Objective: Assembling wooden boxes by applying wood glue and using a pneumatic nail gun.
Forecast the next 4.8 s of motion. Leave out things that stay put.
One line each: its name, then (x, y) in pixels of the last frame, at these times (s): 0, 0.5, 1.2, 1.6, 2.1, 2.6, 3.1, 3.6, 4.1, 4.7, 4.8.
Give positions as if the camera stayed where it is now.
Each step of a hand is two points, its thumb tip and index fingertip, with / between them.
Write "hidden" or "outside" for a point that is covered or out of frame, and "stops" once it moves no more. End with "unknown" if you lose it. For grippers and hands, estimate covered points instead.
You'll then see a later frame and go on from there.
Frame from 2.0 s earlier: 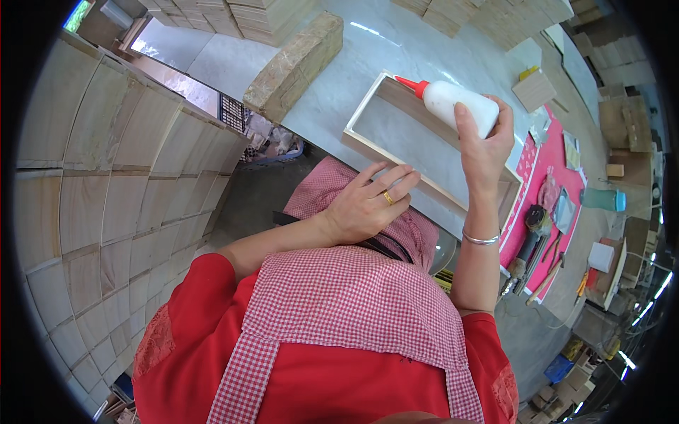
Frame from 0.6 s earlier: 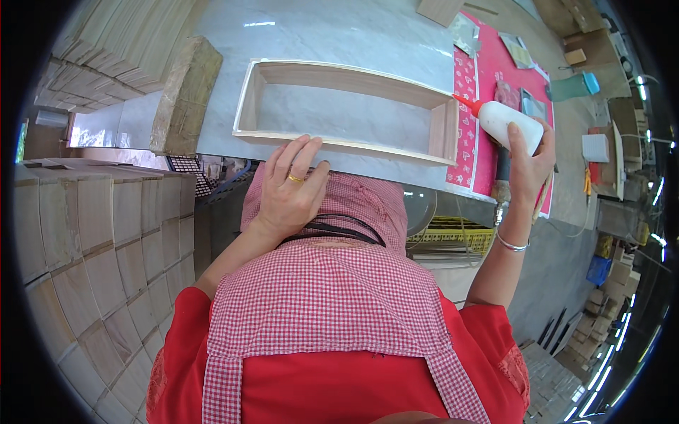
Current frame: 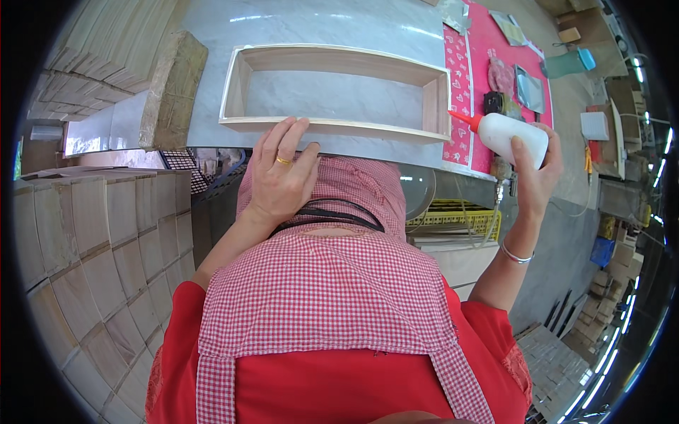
white glue bottle with red nozzle: (509, 139) (489, 147) (305, 108) (379, 121) (466, 157) (506, 173) (508, 157) (462, 47) (469, 57) stops
left hand: (313, 161)/(313, 148) (322, 173)/(315, 166) (320, 180)/(320, 169) (325, 182)/(326, 168) (326, 184)/(329, 171) (329, 183)/(330, 171) (321, 183)/(322, 173) (298, 172)/(303, 168) (294, 157)/(302, 153) (299, 160)/(307, 145) (294, 161)/(301, 145)
right hand: (514, 137)/(531, 127) (499, 149)/(515, 134) (303, 111)/(329, 73) (383, 123)/(411, 89) (473, 155)/(494, 136) (512, 173)/(529, 163) (518, 155)/(529, 149) (452, 52)/(468, 56) (484, 282)/(485, 293) (449, 290)/(453, 316) (455, 290)/(459, 317)

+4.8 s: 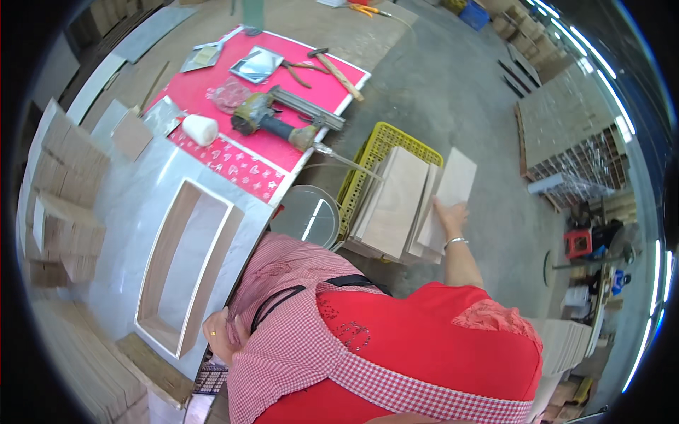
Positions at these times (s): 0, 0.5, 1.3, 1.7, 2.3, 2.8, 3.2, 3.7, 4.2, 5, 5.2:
wide thin plywood panel: (448, 198) (173, 205) (180, 269) (186, 259) (195, 250) (189, 257) (187, 261) (179, 260) stops
yellow pneumatic nail gun: (274, 119) (274, 119) (274, 119) (274, 119) (274, 119) (274, 119) (274, 119) (272, 107) (282, 113) (258, 165) (254, 165)
left hand: (232, 318)/(220, 309) (209, 354)/(198, 359) (186, 346)/(176, 348) (186, 353)/(177, 354) (186, 356)/(180, 357) (186, 357)/(181, 358) (192, 362)/(180, 368) (225, 231)/(187, 213) (222, 231)/(193, 207) (214, 228)/(177, 214) (212, 249)/(173, 231)
right hand: (430, 203)/(461, 204) (248, 187)/(181, 130) (206, 248)/(143, 250) (209, 258)/(150, 249) (213, 180)/(208, 171) (248, 195)/(246, 190) (253, 198)/(249, 190) (283, 130)/(287, 101) (292, 134)/(301, 124) (273, 185)/(283, 171) (271, 184)/(281, 170)

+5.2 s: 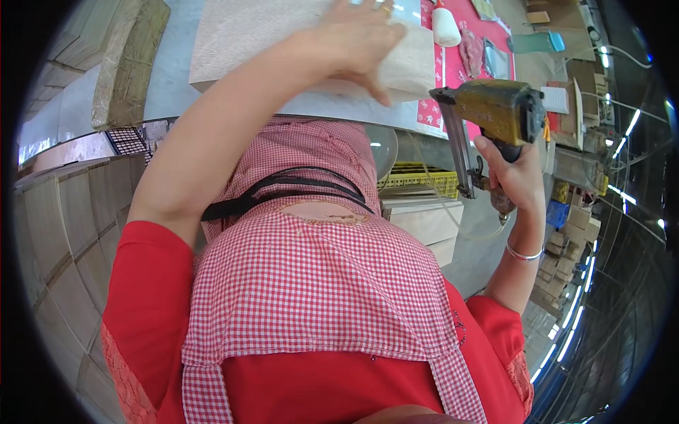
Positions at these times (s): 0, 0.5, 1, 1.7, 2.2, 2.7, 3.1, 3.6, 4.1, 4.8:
rectangular wooden box frame: (334, 87) (331, 86) (331, 85) (287, 89) (254, 92) (264, 94) (243, 49) (307, 33) (311, 54) (311, 58)
wide thin plywood panel: (313, 37) (328, 42) (327, 43) (297, 40) (273, 36) (273, 37) (235, 41) (325, 18) (340, 38) (340, 43)
yellow pneumatic nail gun: (491, 120) (450, 105) (450, 108) (397, 83) (324, 70) (343, 72) (430, 92) (486, 130) (443, 131) (453, 115)
left hand: (374, 81)/(379, 28) (270, 81)/(264, 24) (280, 78)/(271, 23) (244, 84)/(243, 34) (239, 84)/(245, 31) (238, 89)/(238, 31) (233, 144)/(168, 83) outside outside outside
right hand: (479, 139)/(484, 141) (442, 125)/(452, 122) (432, 135)/(440, 133) (389, 122)/(404, 120) (333, 120)/(354, 112) (353, 115)/(368, 110) (426, 119)/(432, 122) (476, 149)/(488, 139) (435, 162)/(447, 139) (446, 141)/(453, 132)

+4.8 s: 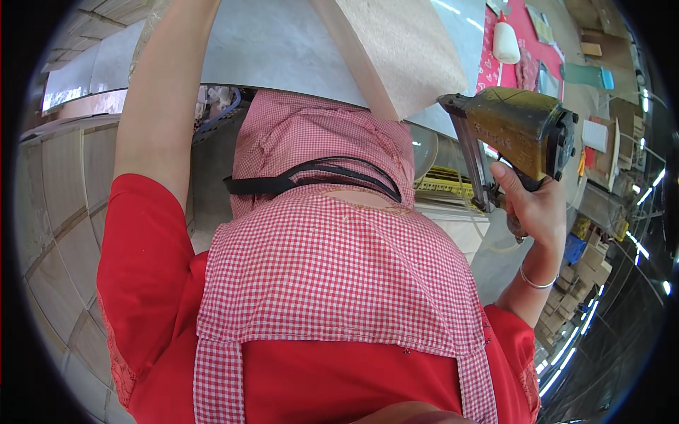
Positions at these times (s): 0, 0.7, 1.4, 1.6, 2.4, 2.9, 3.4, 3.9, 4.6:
rectangular wooden box frame: (366, 48) (365, 43) (394, 86) (394, 89) (414, 70) (413, 67) (394, 69) (387, 55) (384, 51)
wide thin plywood panel: (397, 37) (396, 34) (392, 42) (390, 44) (415, 54) (413, 54) (396, 55) (396, 44) (394, 38)
yellow pneumatic nail gun: (509, 138) (509, 143) (546, 153) (541, 154) (525, 138) (519, 133) (537, 132) (455, 129) (450, 121)
left hand: outside outside (374, 68)/(385, 23) (366, 68)/(387, 26) (424, 89)/(434, 44) (428, 90)/(435, 46) (400, 107)/outside (344, 103)/outside (350, 99)/(317, 9)
right hand: (496, 161)/(502, 152) (494, 169)/(503, 148) (532, 166)/(534, 175) (524, 170)/(528, 176) (507, 161)/(513, 161) (503, 157)/(507, 160) (510, 155)/(516, 156) (425, 175)/(444, 147) (418, 164)/(435, 143)

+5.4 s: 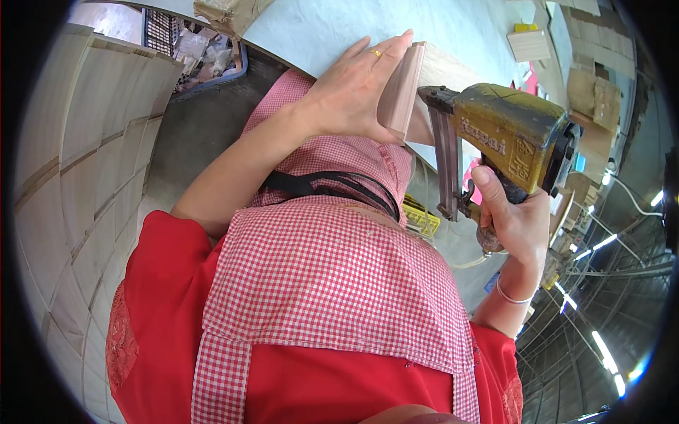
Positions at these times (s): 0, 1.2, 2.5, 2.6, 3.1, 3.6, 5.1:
rectangular wooden box frame: (430, 106) (427, 44) hidden hidden hidden hidden hidden
wide thin plywood panel: (451, 79) (408, 44) hidden hidden hidden hidden hidden
yellow pneumatic nail gun: (501, 140) (505, 182) hidden hidden hidden hidden (504, 188)
left hand: (397, 136)/(410, 34) (337, 79)/(371, 126) unknown
right hand: (480, 166)/(484, 164) (482, 186)/(498, 183) (380, 356)/(476, 422) (335, 308)/(371, 357) (385, 134)/(418, 80) (361, 118)/(373, 65) (498, 82)/(519, 88)

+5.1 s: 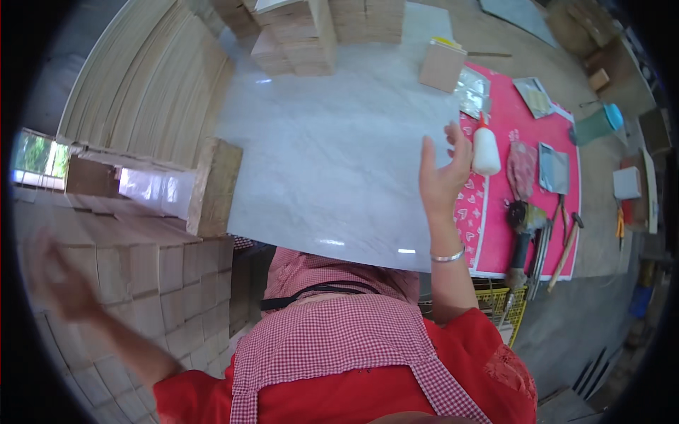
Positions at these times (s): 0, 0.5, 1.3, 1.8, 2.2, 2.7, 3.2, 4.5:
long narrow wooden board: hidden hidden (90, 34) (237, 170) (249, 206) (260, 204) (262, 220) (266, 220)
small square wooden piece: (442, 67) (448, 60) (490, 91) (451, 175) (401, 211) (382, 222) (348, 219) (348, 223)
left hand: (76, 224)/(69, 216) (239, 174)/(225, 177) (103, 50)/(84, 64) (227, 175)/(208, 154) (275, 232)/(264, 195) (335, 236)/(346, 183) (329, 244)/(343, 188) (328, 244)/(341, 190)
right hand: (423, 142)/(450, 124) (419, 65)/(463, 66) (461, 91)/(510, 87) (422, 184)/(473, 155) (381, 234)/(415, 183) (364, 245)/(390, 192) (335, 243)/(351, 191) (336, 245)/(350, 191)

